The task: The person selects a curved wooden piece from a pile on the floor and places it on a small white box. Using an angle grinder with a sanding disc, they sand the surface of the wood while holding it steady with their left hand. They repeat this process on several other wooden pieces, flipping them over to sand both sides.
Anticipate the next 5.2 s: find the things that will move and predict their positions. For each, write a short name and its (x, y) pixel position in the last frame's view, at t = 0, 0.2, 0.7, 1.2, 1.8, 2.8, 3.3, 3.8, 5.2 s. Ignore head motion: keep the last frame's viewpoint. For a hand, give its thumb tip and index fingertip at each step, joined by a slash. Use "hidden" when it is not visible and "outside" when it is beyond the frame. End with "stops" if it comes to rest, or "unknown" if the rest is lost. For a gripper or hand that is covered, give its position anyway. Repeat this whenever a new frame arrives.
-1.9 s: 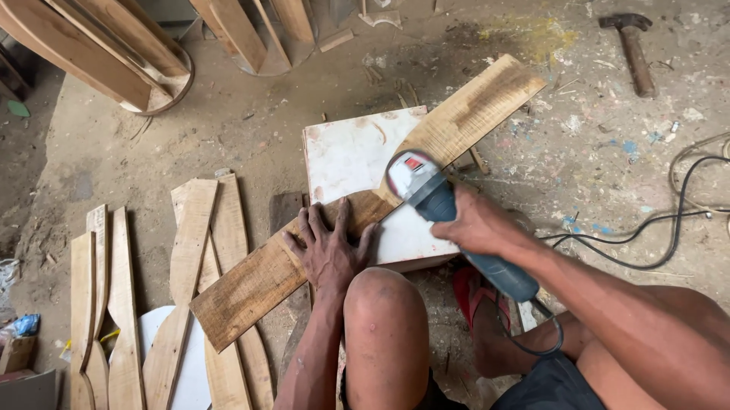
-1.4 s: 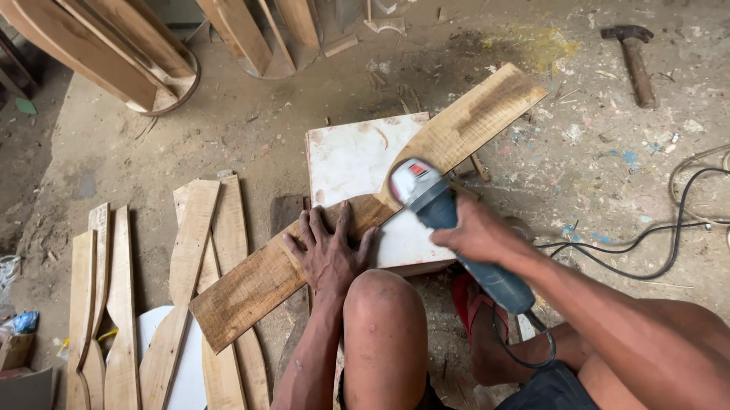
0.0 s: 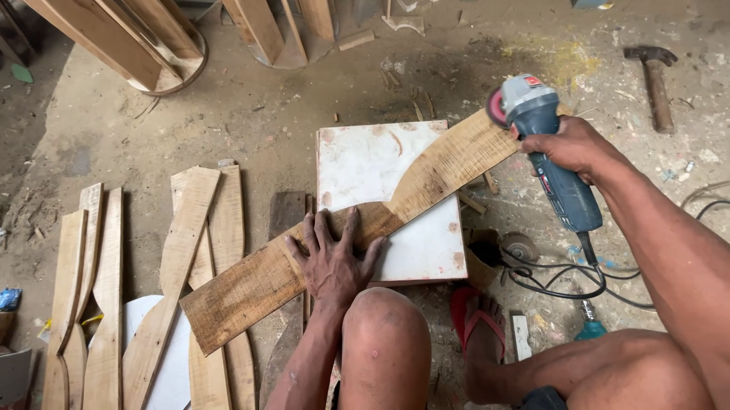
blue corded angle grinder: (550, 153) (547, 144) (554, 161) (516, 179) (546, 178) (530, 201) (528, 207) (525, 214) (610, 150)
right hand: (528, 148)/(535, 148) (529, 143)/(538, 138) (533, 155)/(542, 158) (485, 184)/(503, 169) (520, 179)/(538, 163) (491, 206)/(518, 183) (493, 215)/(518, 189) (495, 221)/(513, 195) (587, 132)/(599, 137)

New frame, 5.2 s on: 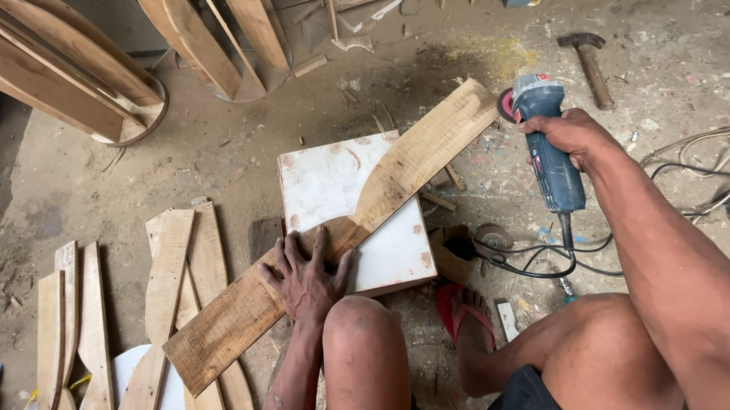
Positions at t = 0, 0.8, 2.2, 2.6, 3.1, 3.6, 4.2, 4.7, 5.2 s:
blue corded angle grinder: (549, 142) (536, 136) (523, 134) (528, 141) (524, 129) (505, 119) (508, 131) (505, 137) (515, 140)
right hand: (525, 129)/(538, 132) (513, 121)/(525, 128) (503, 125)/(516, 128) (506, 135)/(516, 133) (501, 122)/(512, 124) (485, 111)/(497, 117) (487, 123)/(496, 125) (485, 129)/(493, 130) (494, 134)/(501, 130)

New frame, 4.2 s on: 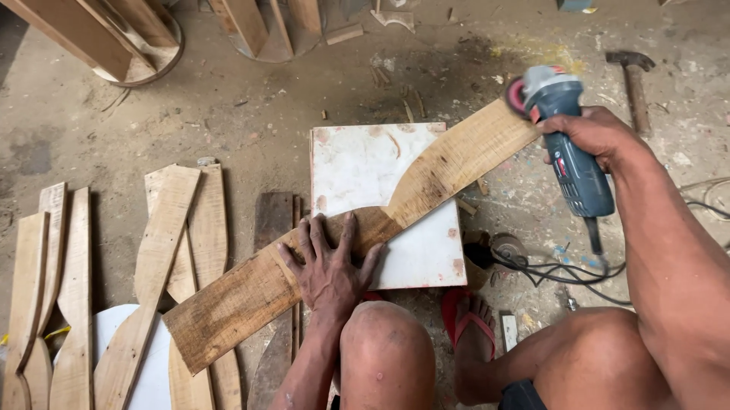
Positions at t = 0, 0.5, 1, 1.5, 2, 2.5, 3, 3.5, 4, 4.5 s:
blue corded angle grinder: (567, 141) (563, 147) (575, 152) (585, 159) (571, 156) (586, 137) (634, 161) (542, 207) (459, 231) (448, 236)
curved notched wooden plank: (384, 220) (381, 220) (383, 218) (386, 218) (386, 219) (385, 218) (395, 215) (416, 204) (417, 192) (452, 178)
left hand: (385, 248)/(351, 213) (385, 249)/(351, 213) (385, 248)/(352, 213) (384, 247)/(351, 213) (387, 248)/(354, 214) (387, 247)/(354, 214) (395, 239)/(362, 206) (380, 233)/(343, 205) (244, 258)/(207, 268) (296, 238)/(272, 243)
right hand: (547, 129)/(553, 133) (544, 135)/(550, 138) (555, 143)/(560, 139) (562, 152)/(565, 144) (547, 141)/(558, 144) (566, 116)/(578, 129) (607, 145)/(620, 151) (513, 195)/(529, 203) (426, 233)/(452, 206) (414, 239)/(438, 211)

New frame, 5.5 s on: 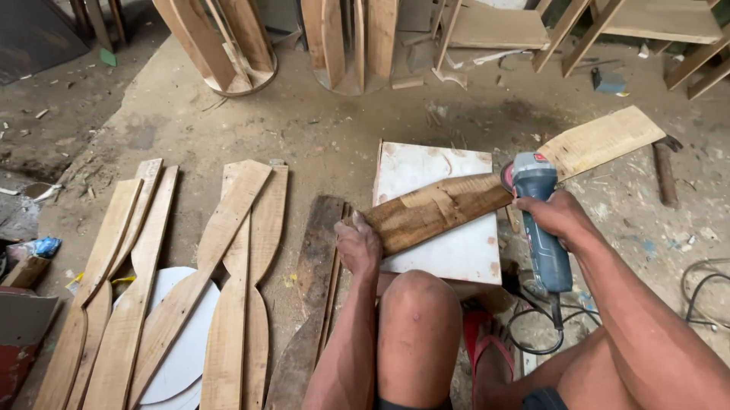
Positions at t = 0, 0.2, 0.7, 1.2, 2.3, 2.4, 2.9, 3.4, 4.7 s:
blue corded angle grinder: (542, 221) (502, 222) (463, 217) (464, 227) (475, 241) (511, 233) (532, 234) (477, 250) (530, 221)
right hand: (519, 200)/(532, 216) (477, 208)/(491, 214) (435, 212)/(452, 214) (434, 219)/(453, 219) (435, 232)/(464, 225) (468, 223)/(496, 224) (497, 226)/(520, 228) (440, 242)/(468, 232) (516, 206)/(529, 212)

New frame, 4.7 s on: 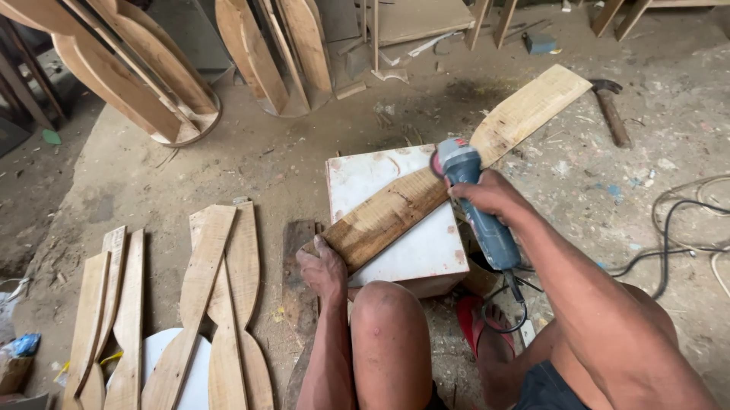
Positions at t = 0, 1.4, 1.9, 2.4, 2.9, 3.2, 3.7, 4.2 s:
blue corded angle grinder: (477, 203) (495, 198) (463, 232) (456, 241) (442, 244) (433, 250) (446, 237) (492, 225)
right hand: (459, 191)/(475, 193) (458, 194)/(482, 196) (426, 233)/(454, 218) (421, 241)/(451, 228) (403, 249)/(429, 236) (396, 252)/(423, 232) (408, 237)/(435, 227) (454, 223)/(481, 213)

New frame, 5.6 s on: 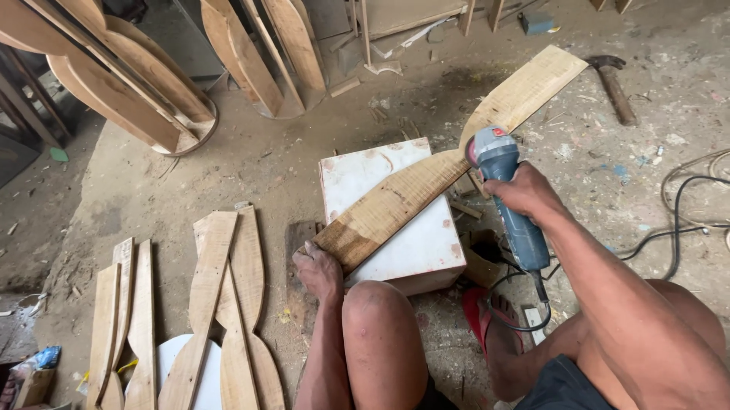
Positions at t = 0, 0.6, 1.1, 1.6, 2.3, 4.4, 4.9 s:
blue corded angle grinder: (510, 197) (459, 241) (452, 243) (497, 212) (449, 245) hidden hidden
curved notched wooden plank: (461, 158) (459, 161) (458, 157) (455, 159) (458, 159) (233, 212) hidden
left hand: (309, 242)/(310, 253) (310, 244)/(311, 254) (307, 243)/(310, 253) (306, 243)/(308, 253) (305, 242)/(305, 253) outside unknown
right hand: (479, 190)/(507, 183) (427, 240)/(452, 226) (423, 244)/(449, 229) (458, 211)/(493, 200) (414, 247)/(442, 230) unknown

